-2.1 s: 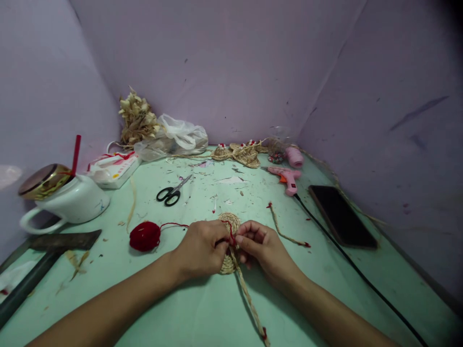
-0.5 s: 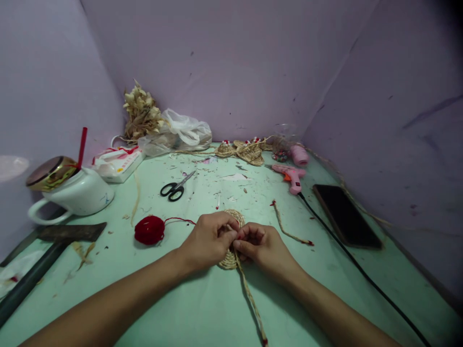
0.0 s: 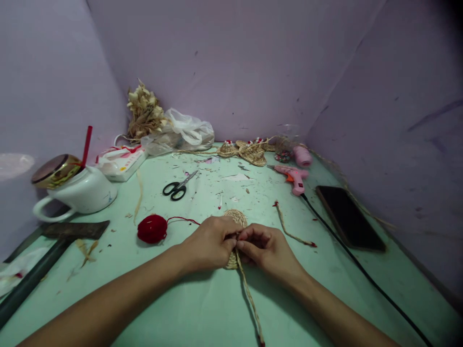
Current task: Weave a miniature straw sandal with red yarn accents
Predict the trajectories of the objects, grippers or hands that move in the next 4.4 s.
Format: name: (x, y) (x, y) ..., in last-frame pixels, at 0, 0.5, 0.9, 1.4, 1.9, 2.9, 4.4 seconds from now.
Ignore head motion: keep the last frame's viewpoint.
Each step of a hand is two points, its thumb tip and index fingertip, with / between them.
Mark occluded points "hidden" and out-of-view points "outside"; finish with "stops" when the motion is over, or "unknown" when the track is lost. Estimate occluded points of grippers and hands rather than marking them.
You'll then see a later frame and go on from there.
braided straw strand with red ends: (248, 292) (246, 292) (246, 293) (248, 293) (258, 292) (263, 291) (257, 257)
left hand: (232, 242)/(238, 250) (223, 239)/(228, 245) (232, 242)/(238, 251) (230, 240)/(232, 249) (233, 240)/(234, 250) (233, 241)/(234, 248) (230, 231)/(233, 238)
right hand: (236, 242)/(240, 243) (234, 242)/(241, 243) (234, 242)/(240, 239) (238, 244)/(234, 241) (244, 241)/(240, 246) (242, 246)/(235, 245) (243, 237)/(234, 235)

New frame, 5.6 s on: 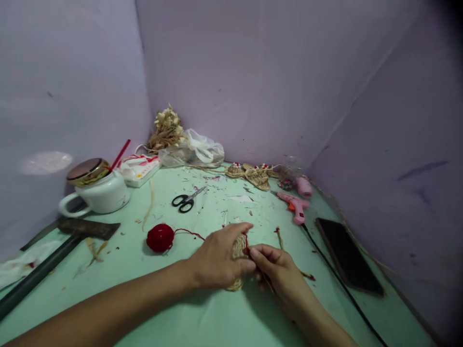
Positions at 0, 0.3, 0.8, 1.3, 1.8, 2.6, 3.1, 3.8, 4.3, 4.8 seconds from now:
black-handled scissors: (189, 200) (189, 200) (189, 200) (189, 200) (189, 200) (189, 200) (189, 200) (189, 200) (192, 196) (193, 179)
braided straw strand with red ends: (270, 284) (271, 288) (272, 295) (273, 302) (273, 302) (273, 300) (280, 312) (278, 309) (280, 293) (286, 291)
right hand: (248, 247)/(249, 262) (250, 246)/(246, 254) (251, 245)/(248, 246) (253, 243)/(253, 253) (253, 246)/(248, 248) (254, 246)/(252, 244) (248, 250)/(251, 255) (250, 250)/(250, 253) (259, 241)/(259, 245) (263, 238)/(263, 241)

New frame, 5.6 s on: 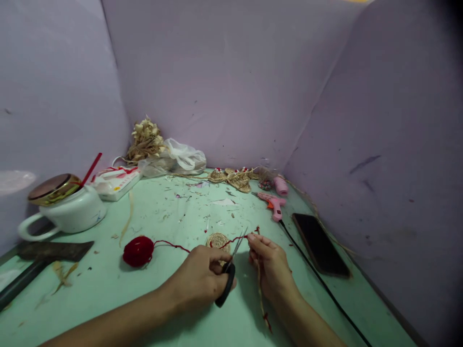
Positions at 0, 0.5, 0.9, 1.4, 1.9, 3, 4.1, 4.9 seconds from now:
black-handled scissors: (231, 263) (231, 265) (230, 268) (228, 271) (230, 268) (227, 264) (224, 263) (162, 238)
braided straw strand with red ends: (260, 283) (256, 292) (257, 292) (259, 293) (256, 287) (256, 284) (257, 287) (256, 278)
left hand: (237, 282)/(235, 282) (234, 284)/(236, 286) (236, 296)/(235, 296) (229, 299)/(227, 295) (235, 297)/(233, 286) (234, 290)/(239, 279) (230, 283)/(237, 259) (149, 239)/(159, 231)
right hand: (247, 236)/(250, 242) (241, 242)/(245, 253) (241, 245)/(246, 255) (238, 249)/(246, 259) (239, 243)/(242, 250) (240, 242)/(239, 243) (238, 246)/(238, 248) (240, 239)/(240, 235)

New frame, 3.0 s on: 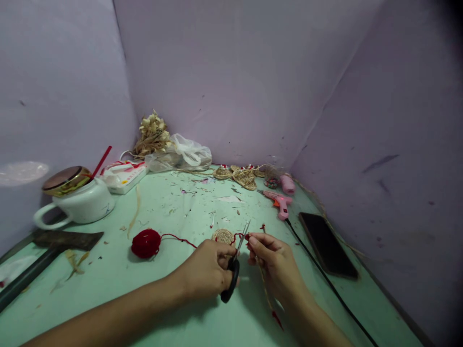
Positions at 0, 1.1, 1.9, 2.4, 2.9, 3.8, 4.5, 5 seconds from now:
black-handled scissors: (235, 259) (232, 258) (169, 231) (135, 134) (170, 165) (174, 213) stops
braided straw strand with red ends: (263, 280) (264, 283) (262, 275) (255, 257) (253, 267) (247, 288) (241, 277) (243, 278)
left hand: (241, 285)/(246, 274) (237, 277)/(243, 255) (156, 231)/(166, 224) (151, 144)/(140, 133) (169, 169)/(167, 166) (225, 235)/(222, 254) (221, 238)/(217, 248) (214, 253)/(224, 250)

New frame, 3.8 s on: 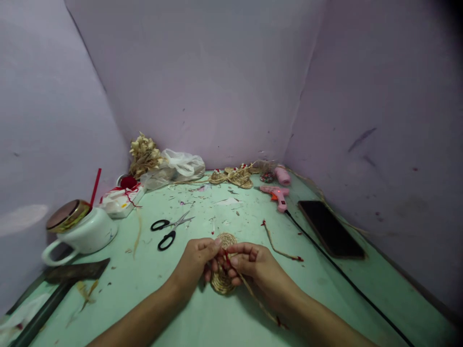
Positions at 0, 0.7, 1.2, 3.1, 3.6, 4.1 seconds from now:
braided straw strand with red ends: (250, 289) (243, 280) (244, 280) (240, 260) (239, 255) (243, 262)
left hand: (222, 241)/(223, 259) (220, 244)/(218, 254) (214, 260)/(224, 255) (235, 281)/(229, 299) (224, 278)/(220, 292) (222, 279)/(215, 291)
right hand: (227, 259)/(228, 251) (226, 265)/(226, 271) (228, 269)/(230, 274) (241, 240)/(244, 250) (243, 237)/(238, 239) (245, 238)/(246, 244)

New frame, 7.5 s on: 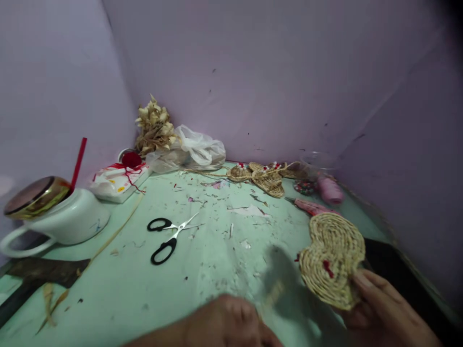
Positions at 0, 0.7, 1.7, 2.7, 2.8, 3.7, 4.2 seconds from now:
woven straw sandal sole: (333, 259) (320, 257) (235, 315) stops
braided straw strand with red ends: (273, 297) hidden (258, 276) (235, 260) (237, 259) (234, 278) (235, 280)
right hand: (347, 277)/(355, 273) (342, 274)/(335, 273) (288, 289)/(277, 274) (253, 283)/(246, 278) (254, 283)/(246, 277) (258, 289)/(246, 283) (261, 292)/(248, 282)

